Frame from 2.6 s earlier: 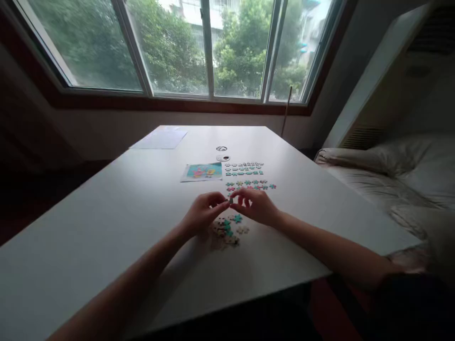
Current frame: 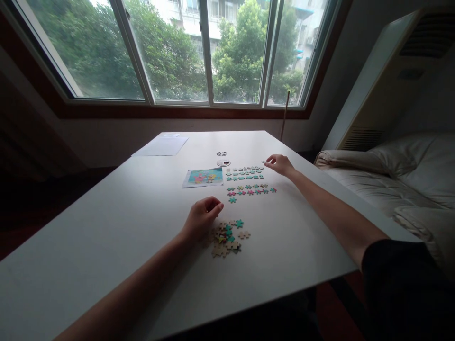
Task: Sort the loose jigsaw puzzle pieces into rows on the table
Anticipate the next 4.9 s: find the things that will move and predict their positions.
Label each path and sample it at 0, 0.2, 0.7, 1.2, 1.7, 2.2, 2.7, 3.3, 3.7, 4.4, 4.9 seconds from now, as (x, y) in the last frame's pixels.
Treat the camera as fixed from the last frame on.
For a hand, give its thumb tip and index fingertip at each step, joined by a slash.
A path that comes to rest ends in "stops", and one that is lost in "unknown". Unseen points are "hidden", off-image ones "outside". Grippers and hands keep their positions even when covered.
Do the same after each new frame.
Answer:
teal jigsaw piece with beige back: (245, 235) (245, 235) (245, 235) (245, 235) (242, 233) (240, 229) (235, 216) (236, 215) (233, 217) (233, 214) (231, 209)
left hand: (223, 205)/(220, 210) (223, 205)/(220, 210) (224, 205)/(221, 211) (224, 205)/(221, 211) (225, 206)/(222, 211) (226, 207)/(223, 212) (233, 214)/(232, 219) (234, 214)/(232, 219) (232, 215)/(231, 221) (231, 212)/(228, 220) (228, 208)/(226, 214)
right hand: (265, 165)/(268, 163) (268, 168)/(270, 167) (268, 169)/(268, 167) (251, 175)/(249, 175) (245, 237)/(243, 227) (241, 233)/(241, 228) (238, 217)/(240, 216) (239, 218)/(240, 216) (236, 222)/(238, 220) (237, 220)/(235, 220) (239, 212)/(237, 210)

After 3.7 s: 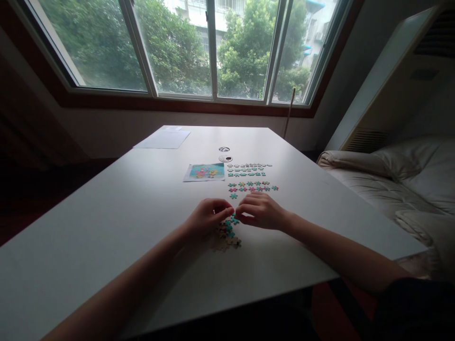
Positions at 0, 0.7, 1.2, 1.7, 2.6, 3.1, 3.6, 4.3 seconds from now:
teal jigsaw piece with beige back: (235, 213) (234, 209) (233, 205) (240, 196) (244, 191) (245, 195) stops
left hand: (234, 211)/(233, 217) (233, 207)/(229, 215) (230, 203)/(227, 210) (227, 199)/(228, 205) (227, 200)/(228, 205) (227, 200)/(228, 205) (228, 200)/(228, 206) (204, 238)/(200, 234)
right hand: (238, 218)/(240, 216) (239, 216)/(237, 216) (241, 208)/(239, 205) (246, 198)/(244, 198) (249, 192)/(248, 193) (251, 195)/(249, 195) (249, 195)/(247, 195) (240, 224)/(237, 219)

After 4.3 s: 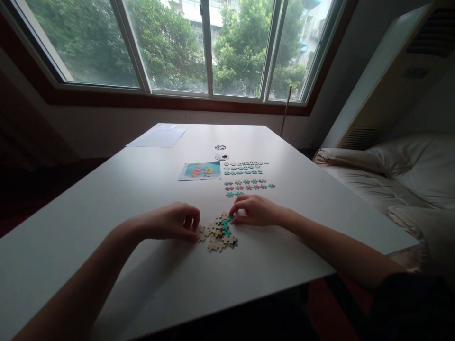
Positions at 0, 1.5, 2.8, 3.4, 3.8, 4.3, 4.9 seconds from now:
teal jigsaw piece: (230, 218) (229, 212) (226, 207) (225, 207) (223, 202) (224, 205) (234, 190)
green patterned jigsaw piece with beige back: (201, 230) (216, 213) (227, 212) stops
left hand: (197, 239)/(193, 234) (220, 214)/(218, 217) (223, 215)/(222, 218) (222, 212)/(220, 216) (220, 205)/(219, 210) stops
right hand: (234, 223)/(231, 218) (232, 216)/(231, 211) (229, 206)/(229, 204) (228, 207)/(229, 204) (232, 203)/(230, 202) (231, 207)/(230, 206) (242, 191)/(240, 192)

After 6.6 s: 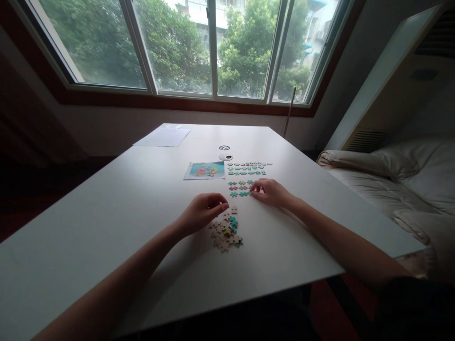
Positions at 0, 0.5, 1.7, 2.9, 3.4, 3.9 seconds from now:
green patterned jigsaw piece with beige back: (235, 210) (235, 210) (235, 210) (240, 202) (232, 206) (231, 211)
right hand: (255, 193)/(252, 193) (254, 194)/(251, 192) (236, 216)/(230, 210) (245, 201)/(238, 203) (238, 209)/(231, 204) (238, 213)/(233, 212)

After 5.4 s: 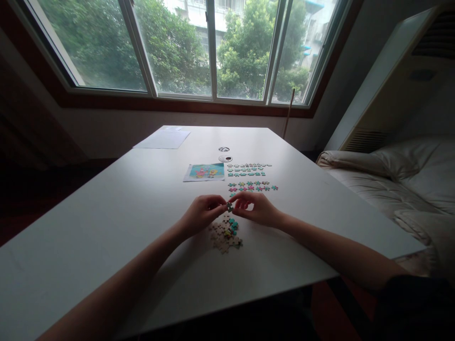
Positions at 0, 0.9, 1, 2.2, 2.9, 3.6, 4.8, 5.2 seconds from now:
green patterned jigsaw piece with beige back: (230, 207) (234, 200) (243, 194) (234, 211) (235, 207) (273, 174) (263, 170) (268, 168)
multicolored jigsaw piece: hidden hidden hidden hidden hidden (221, 214) (224, 212) (225, 203)
left hand: (228, 207)/(227, 212) (228, 206)/(227, 210) (227, 205)/(226, 209) (224, 219)/(225, 221) (224, 217)/(225, 221) (223, 214)/(225, 217) (221, 216)/(226, 213) (224, 204)/(224, 209)
right hand: (234, 212)/(231, 205) (238, 207)/(236, 198) (242, 199)/(240, 191) (239, 213)/(236, 209) (240, 212)/(237, 206) (273, 176)/(274, 173) (262, 173)/(259, 172) (245, 203)/(240, 204)

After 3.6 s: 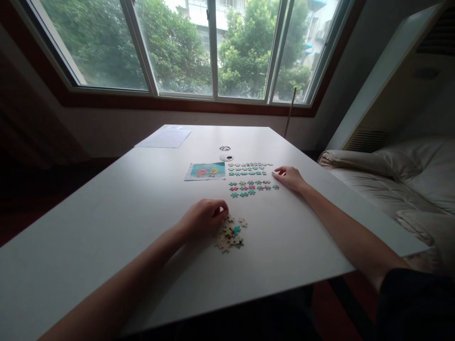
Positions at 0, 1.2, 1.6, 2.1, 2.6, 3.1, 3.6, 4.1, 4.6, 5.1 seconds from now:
green patterned jigsaw piece with beige back: (274, 173) (265, 169) (270, 167) stops
multicolored jigsaw piece: (223, 213) (226, 210) (227, 202) (234, 204) (235, 206) (254, 180) (253, 181) (268, 170) (279, 178) (278, 181)
left hand: (225, 213)/(227, 216) (222, 215)/(228, 212) (225, 203)/(225, 208) (232, 202)/(230, 210) (232, 203)/(231, 208) (224, 205)/(225, 208) (225, 206)/(226, 210) (226, 211)/(230, 214) stops
right hand: (275, 175)/(276, 172) (263, 172)/(260, 171) (247, 202)/(242, 203) (240, 206)/(235, 201) (241, 206)/(239, 206) (259, 183)/(258, 182) (259, 183)/(257, 183) (274, 172)/(273, 172) (283, 179)/(283, 179) (283, 181)/(282, 181)

